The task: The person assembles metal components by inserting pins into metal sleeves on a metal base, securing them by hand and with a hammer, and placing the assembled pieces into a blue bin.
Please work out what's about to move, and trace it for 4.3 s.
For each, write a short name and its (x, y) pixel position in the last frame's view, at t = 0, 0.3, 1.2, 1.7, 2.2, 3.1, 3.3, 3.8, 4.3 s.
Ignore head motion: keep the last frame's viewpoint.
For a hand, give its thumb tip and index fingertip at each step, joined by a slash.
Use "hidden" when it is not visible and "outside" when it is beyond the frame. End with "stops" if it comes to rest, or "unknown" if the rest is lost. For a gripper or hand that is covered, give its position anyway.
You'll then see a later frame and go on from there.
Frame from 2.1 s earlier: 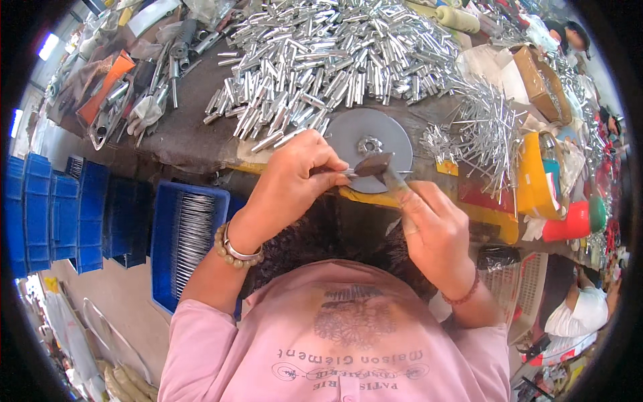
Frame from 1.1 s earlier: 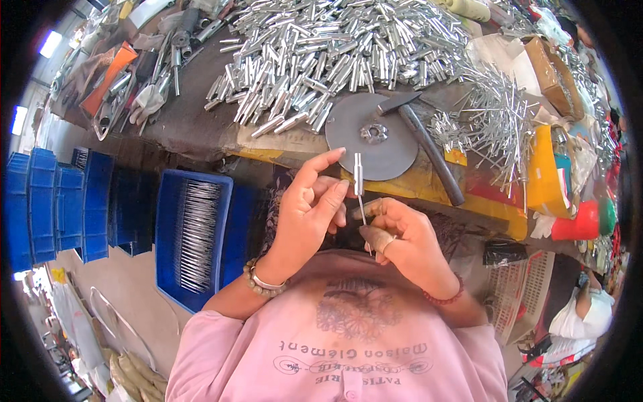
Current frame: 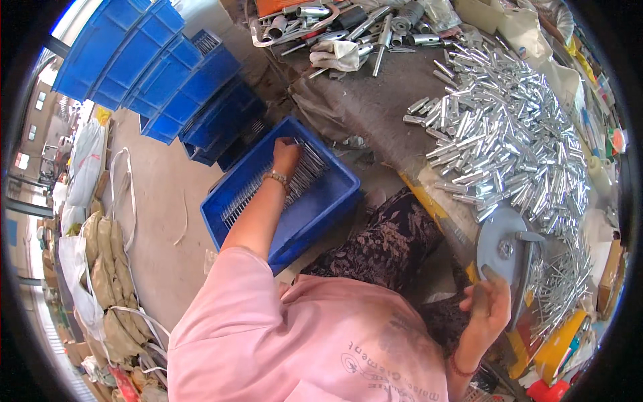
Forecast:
thin metal pin: hidden hidden hidden hidden (507, 284) (491, 272) (492, 273) (483, 261) (492, 270)
left hand: (300, 146)/(291, 141) (305, 139)/(294, 136) (426, 174)/(429, 168) (466, 250)/(473, 245) (476, 256)/(484, 250) (470, 256)/(477, 247) (471, 255)/(479, 247) (466, 245)/(475, 241) (467, 249)/(479, 245)
right hand: (480, 284)/(488, 268) (480, 288)/(486, 273) (486, 314)/(495, 307) (536, 309)/(536, 309) (507, 302)/(512, 295) (495, 290)/(497, 283) (496, 289)/(498, 282) (485, 281)/(488, 276) (532, 302)/(534, 297)

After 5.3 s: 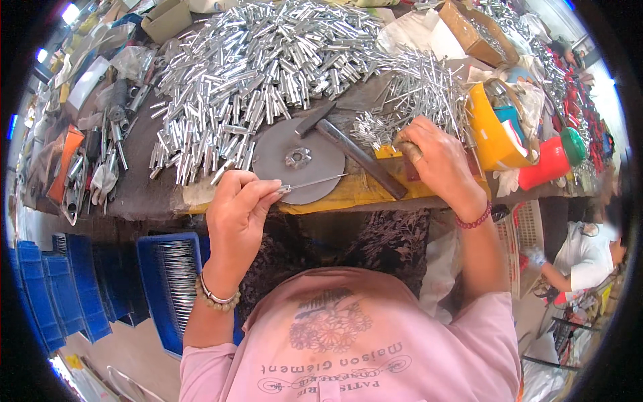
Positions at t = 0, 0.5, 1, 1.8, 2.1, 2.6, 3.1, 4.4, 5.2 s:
hammer: (351, 150) (351, 150) (351, 150) (351, 150) (351, 150) (347, 157) (329, 179) (352, 155) (352, 155)
metal sleeve: (281, 189) (282, 190) (287, 189) (284, 188) (288, 186) (288, 183) (286, 184) (285, 191) (170, 239)
thin metal pin: (318, 181) (317, 182) (301, 187) (304, 183) (306, 182) (323, 177) (313, 175) (314, 223) (203, 255)
left hand: (272, 196)/(274, 183) (273, 196)/(273, 183) (279, 195)/(276, 185) (276, 195)/(275, 183) (275, 193)/(274, 181) (279, 191)/(276, 180) (282, 194)/(274, 185) (277, 211)/(258, 180) (178, 243)/(163, 233)
right hand: (407, 145)/(404, 141) (406, 141)/(405, 137) (313, 181)/(301, 172) (302, 190)/(300, 184) (317, 182)/(304, 165) (374, 182)/(355, 145) (361, 201)/(341, 175) (329, 242)/(319, 222) (401, 173)/(402, 154)

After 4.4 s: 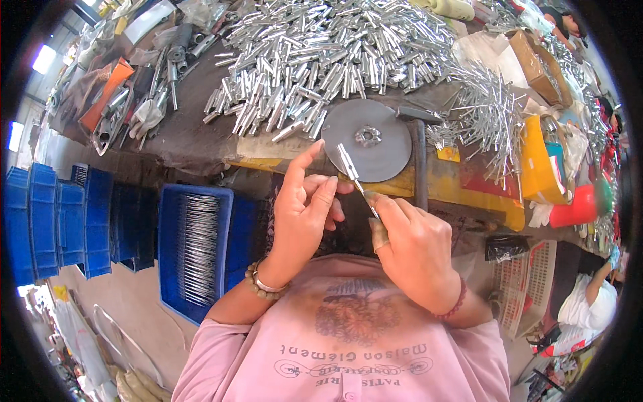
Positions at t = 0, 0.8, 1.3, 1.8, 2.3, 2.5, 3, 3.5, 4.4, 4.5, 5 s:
metal sleeve: (347, 162) (204, 187) (201, 224) hidden hidden hidden hidden hidden hidden hidden hidden
thin metal pin: (368, 200) (235, 211) hidden hidden hidden hidden hidden hidden hidden hidden hidden
metal sleeve: hidden hidden hidden hidden hidden hidden hidden (285, 133) (348, 154) stops
left hand: (333, 179)/(318, 146) (212, 193)/(197, 180) (208, 220)/(198, 218) (200, 202)/(189, 205) (191, 196)/(178, 195) (192, 201)/(176, 199) (192, 150)/(187, 145) (285, 138)/(282, 130) (343, 161)/(343, 149) (343, 160)/(344, 149) (337, 160)/(337, 148)
right hand: (377, 223)/(374, 200) (456, 174)/(462, 156) (475, 151)/(482, 132) (481, 157)/(487, 132) (460, 166)/(469, 143) (460, 169)/(469, 146) (460, 151)/(468, 132) (489, 168)/(497, 156) (475, 160)/(473, 156) (472, 160)/(471, 151) (407, 175)/(403, 167)

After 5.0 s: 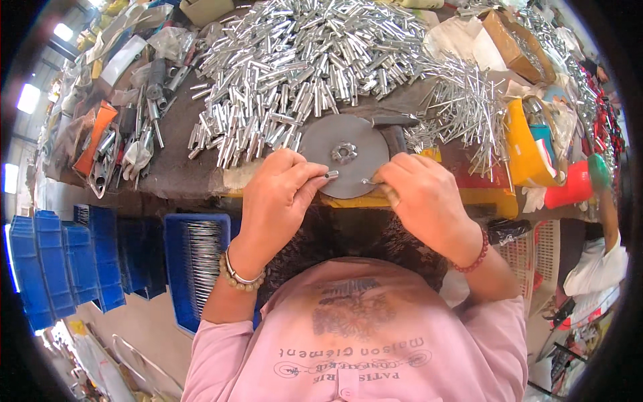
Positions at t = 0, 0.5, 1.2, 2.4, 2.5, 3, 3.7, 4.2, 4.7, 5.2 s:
hammer: (396, 145) (396, 145) (396, 145) (396, 145) (396, 145) (396, 145) (400, 155) (417, 157) (364, 187) (366, 182)
thin metal pin: (373, 182) (350, 177) (342, 178) (360, 176) (362, 176) (365, 176) (363, 180) (367, 179) (377, 179) (387, 180)
right hand: (389, 188)/(384, 180) (367, 179)/(364, 173) (361, 179)/(357, 175) (440, 161)/(442, 152) (442, 161)/(444, 151) (349, 177)/(337, 141) (399, 176)/(395, 132) (426, 186)/(431, 144) (386, 210)/(367, 185) (386, 207)/(370, 183)

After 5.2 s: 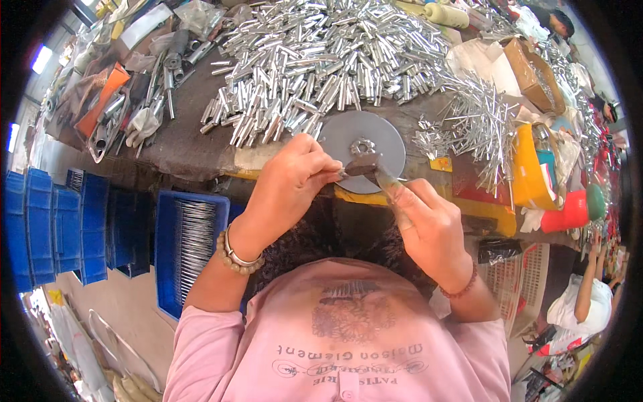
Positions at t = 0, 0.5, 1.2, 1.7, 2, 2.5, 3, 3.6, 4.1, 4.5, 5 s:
hammer: (382, 179) (381, 168) (377, 176) (387, 138) (394, 147) stops
metal sleeve: (341, 172) (343, 172) (341, 171) (343, 174) (342, 176) (333, 177) (194, 217) hidden hidden hidden hidden
thin metal pin: (400, 180) (365, 173) (388, 169) (372, 176) (364, 201) (343, 217) hidden hidden hidden hidden hidden
left hand: (332, 177)/(335, 167) (331, 178)/(334, 168) (333, 176)/(334, 165) (332, 178)/(334, 168) (332, 174)/(336, 157) (331, 197)/(310, 158) (201, 225)/(189, 219) (190, 207)/(182, 210) (158, 181)/(158, 177) (314, 134)/(319, 91) (300, 149)/(296, 110)
right hand: (396, 207)/(385, 180) (401, 199)/(389, 178) (394, 208)/(378, 185) (404, 164)/(395, 146) (379, 220)/(382, 208) (347, 244)/(342, 226) (379, 194)/(376, 176) (384, 202)/(383, 188) (357, 215)/(359, 203) (362, 226)/(358, 209) (473, 162)/(471, 152)

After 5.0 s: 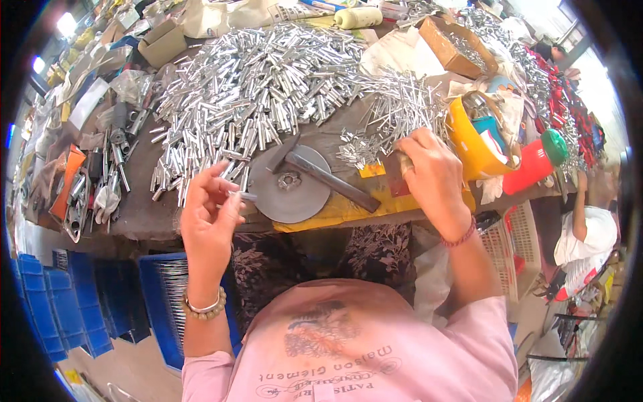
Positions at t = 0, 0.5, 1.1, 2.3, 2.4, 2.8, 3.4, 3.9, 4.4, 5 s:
hammer: (323, 176) (323, 176) (323, 176) (323, 176) (323, 176) (323, 176) (323, 176) (323, 176) (316, 164) (312, 197)
metal sleeve: (242, 195) (267, 204) (278, 207) (269, 208) (269, 208) (272, 207) stops
thin metal pin: hidden hidden (305, 202) (298, 202) (302, 201) (306, 200) (304, 202) (305, 200) (305, 198) (326, 192)
left hand: (235, 198)/(223, 164) (261, 210)/(266, 196) (272, 214)/(268, 204) (263, 215)/(264, 201) (263, 215)/(263, 201) (264, 214)/(266, 201) (274, 212)/(269, 201) (274, 213)/(269, 203) (269, 211)/(269, 198) (266, 211)/(266, 199)
right hand: (407, 157)/(401, 149) (400, 157)/(395, 152) (331, 204)/(326, 201) (326, 197)/(319, 193) (369, 172)/(365, 166) (387, 165)/(386, 158) (294, 204)/(294, 197) (292, 206)/(293, 200) (336, 181)/(320, 158) (340, 216)/(321, 204)

